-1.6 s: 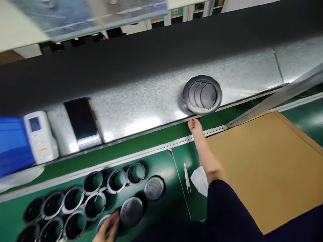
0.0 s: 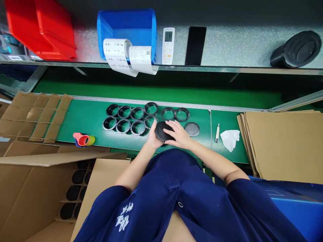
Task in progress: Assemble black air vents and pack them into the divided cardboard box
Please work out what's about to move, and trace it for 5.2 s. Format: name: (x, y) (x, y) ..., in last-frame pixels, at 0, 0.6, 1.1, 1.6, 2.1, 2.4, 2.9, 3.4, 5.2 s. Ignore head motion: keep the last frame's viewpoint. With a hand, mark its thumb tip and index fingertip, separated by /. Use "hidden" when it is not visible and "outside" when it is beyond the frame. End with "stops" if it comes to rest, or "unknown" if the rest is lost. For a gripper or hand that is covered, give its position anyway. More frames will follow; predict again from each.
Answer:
round black louvered vent cover: (164, 131) (179, 113) (184, 114) (188, 116) stops
round black louvered vent cover: (192, 129) (192, 129) (192, 129) (191, 128) (173, 122) (154, 129) (157, 131) (162, 130) hidden
round black louvered vent cover: (176, 135) (176, 135) (176, 135) (176, 135) (176, 135) (176, 135) (176, 135) hidden (112, 149)
round black louvered vent cover: (157, 134) (157, 134) (157, 134) (157, 134) (157, 134) hidden hidden hidden (50, 238)
left hand: (156, 119)/(168, 122) (157, 127)/(164, 128) (172, 128)/(170, 129) (175, 131)/(172, 131) (165, 132)/(167, 120) (143, 125)/(157, 120) (145, 126)/(159, 123) (155, 124)/(165, 125) (62, 230)/outside
right hand: (164, 145)/(162, 128) (177, 119)/(181, 105) (180, 113)/(182, 106) (190, 130)/(196, 126) (180, 127)/(184, 128) (165, 128)/(163, 125) (168, 122)/(160, 124) (163, 142)/(160, 121) (105, 169)/(89, 151)

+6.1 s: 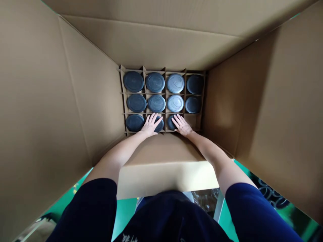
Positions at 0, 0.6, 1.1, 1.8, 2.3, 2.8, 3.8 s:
round black louvered vent cover: hidden hidden outside outside outside (213, 132) (198, 122)
black plastic vent ring: outside outside outside (259, 238) hidden hidden hidden
right hand: (175, 130)/(171, 119) (174, 130)/(170, 123) (229, 188)/(222, 176) (249, 235)/(267, 228) outside/(259, 208) (240, 181)/(237, 162) (215, 184)/(211, 181)

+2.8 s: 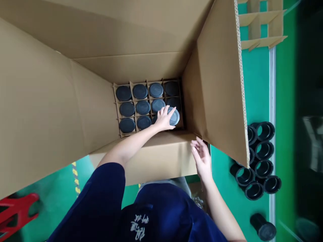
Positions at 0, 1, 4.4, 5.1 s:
left hand: (174, 129)/(175, 109) (177, 126)/(180, 117) outside outside
right hand: (193, 149)/(196, 138) (193, 167)/(193, 168) outside outside

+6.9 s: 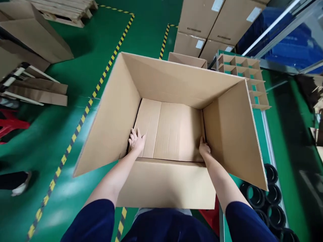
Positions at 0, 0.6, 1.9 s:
left hand: (143, 136)/(137, 130) (161, 135)/(151, 127) (168, 133)/(160, 126)
right hand: (204, 147)/(203, 140) (194, 145)/(196, 139) (176, 147)/(177, 144)

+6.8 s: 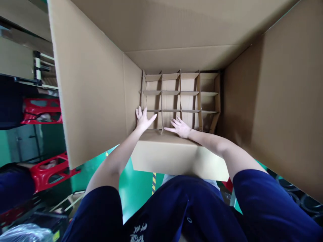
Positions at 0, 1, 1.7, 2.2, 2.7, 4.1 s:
left hand: (155, 116)/(146, 108) (153, 129)/(146, 112) (149, 130)/(148, 121) (152, 129)/(152, 119) (157, 111)/(147, 107) (164, 129)/(162, 131)
right hand: (174, 133)/(165, 129) (178, 127)/(176, 122) unknown

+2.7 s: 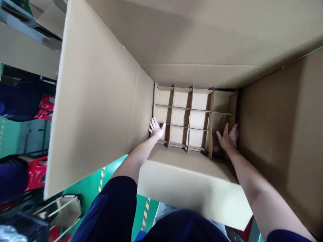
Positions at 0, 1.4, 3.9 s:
cardboard divider grid: (193, 119) (189, 114) (192, 113)
left hand: (164, 125)/(154, 119) (170, 145)/(167, 148) (205, 137)/(206, 138)
right hand: (217, 133)/(227, 125) (203, 150)/(206, 156) (221, 148)/(223, 148)

